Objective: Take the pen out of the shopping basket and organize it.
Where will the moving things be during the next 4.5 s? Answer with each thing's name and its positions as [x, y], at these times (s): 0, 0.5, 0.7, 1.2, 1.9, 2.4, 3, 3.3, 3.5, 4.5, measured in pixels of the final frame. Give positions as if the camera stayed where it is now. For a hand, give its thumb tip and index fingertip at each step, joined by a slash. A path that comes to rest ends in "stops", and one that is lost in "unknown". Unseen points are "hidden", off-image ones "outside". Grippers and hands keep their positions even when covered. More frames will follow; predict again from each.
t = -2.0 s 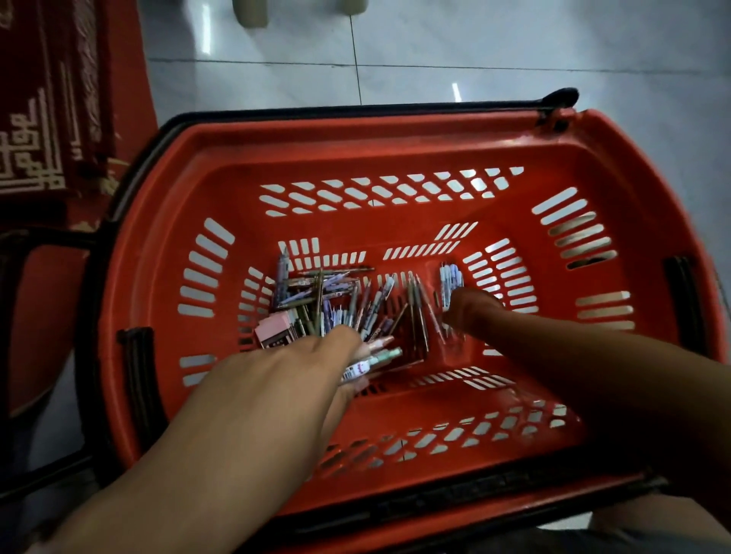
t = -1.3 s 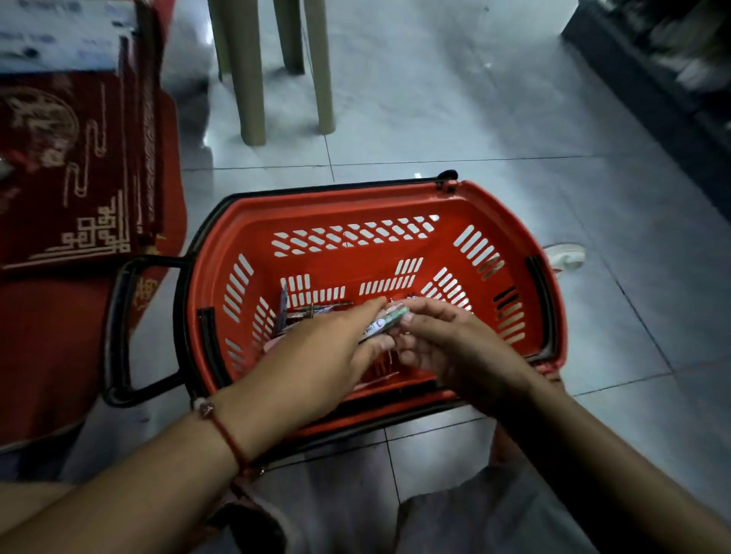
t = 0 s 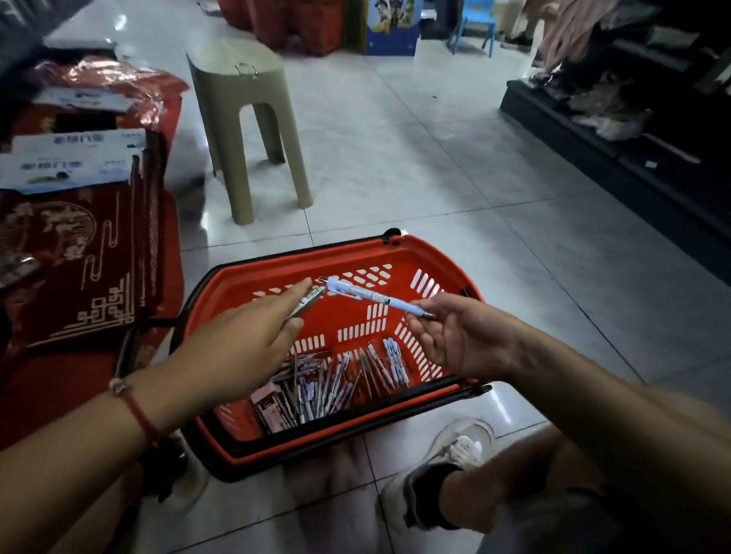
lavender-blue pen: [375, 297] [381, 339] [387, 349] [387, 356] hidden hidden hidden hidden hidden hidden
pale green pen with white label: [304, 304] [309, 313] [299, 316] [307, 315] [348, 311] [382, 299] [389, 294] [381, 348] [376, 367] hidden
pale pink pen: hidden hidden hidden hidden [356, 293] [334, 293] [323, 299] [313, 309] [301, 320] [307, 331]
left hand: [304, 314]/[312, 263] [306, 318]/[316, 279] [301, 317]/[309, 281] [312, 316]/[319, 281] [355, 312]/[361, 278] [323, 296]/[337, 276] [315, 303]/[328, 279] [307, 308]/[320, 286] [294, 317]/[309, 297] [307, 331]/[313, 323]
right hand: [416, 312]/[402, 314] [390, 356]/[392, 359] [393, 365]/[399, 365] [388, 371]/[393, 373] [356, 305]/[359, 308] [401, 279]/[400, 283] [397, 308]/[394, 309] [395, 365]/[403, 368] [389, 382]/[393, 381] [343, 345]/[342, 351]

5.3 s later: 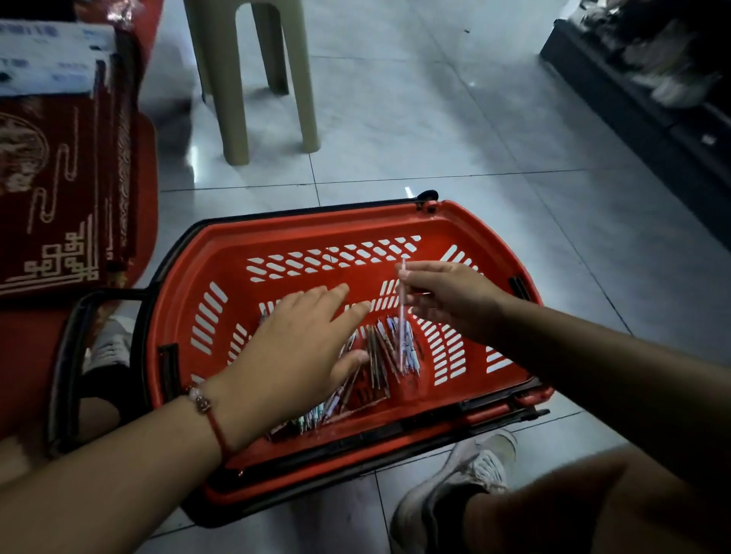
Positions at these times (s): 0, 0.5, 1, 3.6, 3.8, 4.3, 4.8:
pale pink pen: [402, 311] [391, 335] hidden hidden hidden hidden hidden
lavender-blue pen: hidden hidden hidden [342, 371] [333, 350] [385, 347] [460, 299]
olive green pen: hidden hidden hidden hidden [322, 330] [361, 301] [348, 271]
pale pink pen: hidden hidden hidden hidden [328, 375] [349, 346] hidden
left hand: [371, 349]/[370, 289] [320, 350]/[310, 288] [304, 347]/[298, 294] [298, 352]/[291, 305] [306, 325]/[301, 321] [375, 266]/[388, 294] [344, 293]/[341, 286]
right hand: [404, 280]/[396, 278] [389, 319]/[387, 320] [368, 337]/[371, 335] [331, 364]/[334, 363] [315, 343]/[308, 342] [357, 321]/[334, 321] [434, 282]/[427, 303]

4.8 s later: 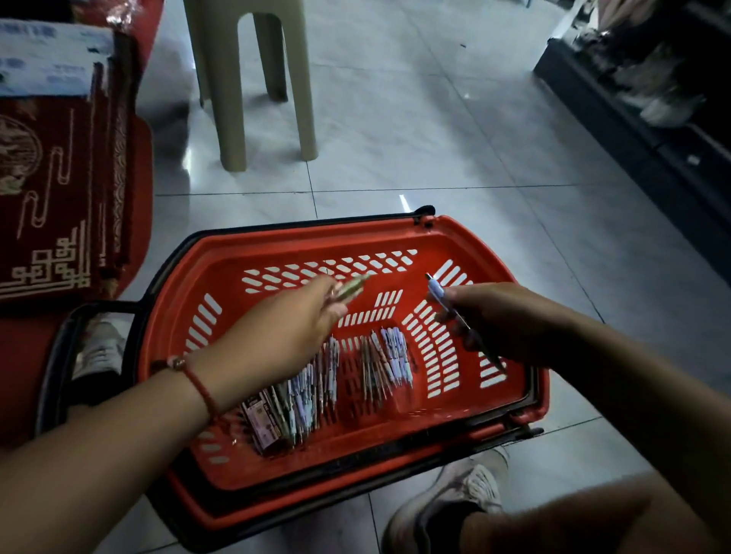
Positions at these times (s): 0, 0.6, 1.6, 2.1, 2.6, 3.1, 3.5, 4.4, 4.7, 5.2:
lavender-blue pen: [459, 316] [407, 318] hidden hidden hidden hidden hidden hidden hidden hidden
olive green pen: [349, 288] hidden [363, 316] [440, 288] [388, 356] [392, 345] [379, 355] hidden hidden hidden
pale pink pen: hidden hidden hidden [346, 330] [320, 330] [298, 319] [298, 323] [407, 309] [439, 303] [394, 331]
left hand: [345, 310]/[342, 303] [302, 343]/[327, 297] [371, 328]/[377, 282] [352, 327]/[360, 285] [317, 327]/[328, 286] [292, 316]/[304, 282] [296, 319]/[307, 283] [339, 334]/[361, 295] [346, 331]/[361, 286] [316, 324]/[341, 284]
right hand: [434, 300]/[427, 320] [406, 312]/[411, 319] [379, 306]/[372, 315] [448, 244]/[439, 255] [419, 371]/[415, 381] [395, 362]/[403, 367] [380, 370]/[387, 371] [446, 273]/[431, 286] [462, 281]/[452, 274] [396, 318]/[398, 317]

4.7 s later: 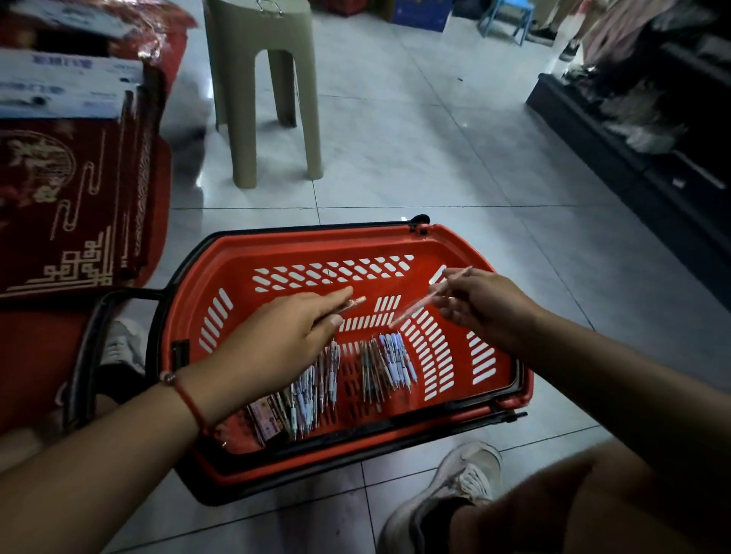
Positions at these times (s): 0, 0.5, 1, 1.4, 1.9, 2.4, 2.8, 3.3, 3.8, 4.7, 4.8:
pale pink pen: [429, 298] [389, 329] [374, 368] hidden hidden hidden hidden hidden hidden hidden hidden
pale pink pen: [347, 305] [336, 307] [294, 321] [293, 329] [360, 332] [381, 341] [380, 355] [378, 358] hidden hidden hidden
left hand: [345, 314]/[359, 277] [318, 307]/[341, 274] [284, 315]/[306, 294] [287, 330]/[301, 319] [351, 331]/[346, 339] [351, 353]/[349, 290] [298, 349]/[293, 291] [284, 355]/[288, 313] [287, 354]/[288, 306] [289, 342]/[288, 299] [286, 338]/[284, 301]
right hand: [450, 277]/[441, 272] [392, 317]/[393, 316] [364, 355]/[374, 358] [353, 348]/[366, 351] [353, 342]/[352, 335] [407, 362]/[406, 362] [399, 368]/[408, 370] [385, 375]/[390, 377] [352, 365]/[363, 370] [313, 380]/[320, 384] [309, 373]/[313, 381]

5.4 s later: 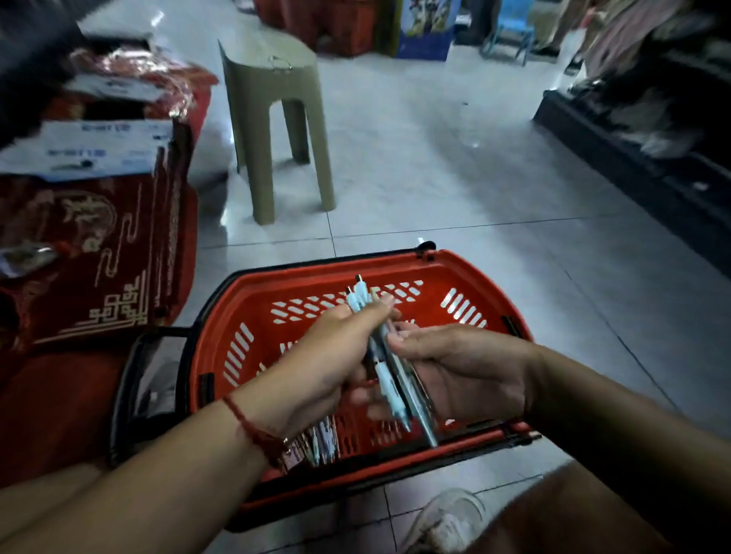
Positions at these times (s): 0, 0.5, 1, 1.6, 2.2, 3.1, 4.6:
pale pink pen: [411, 371] [383, 340] [388, 314] [392, 366] hidden hidden hidden
translucent green pen: [409, 388] [360, 358] hidden hidden hidden [406, 370] hidden
light blue pen with black clicker: [375, 337] [335, 313] [318, 293] [289, 325] [302, 322] [333, 339] [292, 322]
light blue pen with black clicker: [380, 363] [336, 338] [311, 286] [291, 312] [302, 312] [334, 333] [291, 314]
left hand: [396, 298]/[404, 324] [353, 265]/[370, 305] [325, 309]/[320, 317] [290, 340]/[292, 335] [303, 334]/[298, 331] [353, 342]/[338, 363] [286, 324]/[311, 303]
right hand: [376, 343]/[352, 354] [418, 354]/[390, 366] [421, 333]/[414, 342] [398, 382]/[402, 383] [371, 400]/[378, 400] [442, 336]/[431, 348] [366, 372]/[368, 367]

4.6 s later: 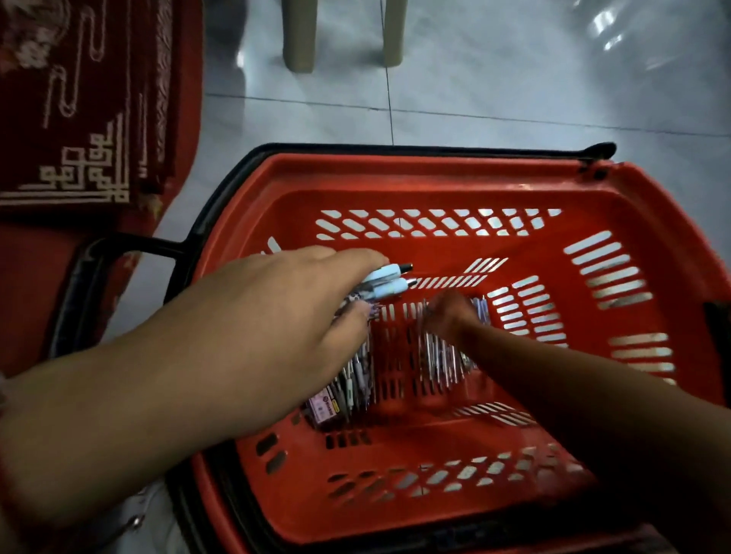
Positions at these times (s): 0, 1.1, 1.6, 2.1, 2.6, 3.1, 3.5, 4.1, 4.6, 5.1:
light blue pen with black clicker: [383, 289] [530, 368] [638, 348] [517, 297] hidden hidden hidden hidden hidden hidden
light blue pen with black clicker: [382, 274] [508, 362] [530, 372] [469, 333] [430, 339] [471, 318] outside outside outside [525, 317]
left hand: [377, 299]/[415, 254] [518, 376]/[534, 367] [530, 378]/[563, 330] [465, 339]/[490, 310] [444, 333]/[471, 299] [477, 320]/[459, 314] outside outside outside [513, 453]/[537, 325]
right hand: [420, 319]/[421, 311] [541, 350]/[512, 343] [717, 323]/[676, 314] [521, 284]/[522, 294] [488, 306]/[489, 314] [514, 346]/[494, 353] outside/[701, 432] outside outside [526, 284]/[528, 301]

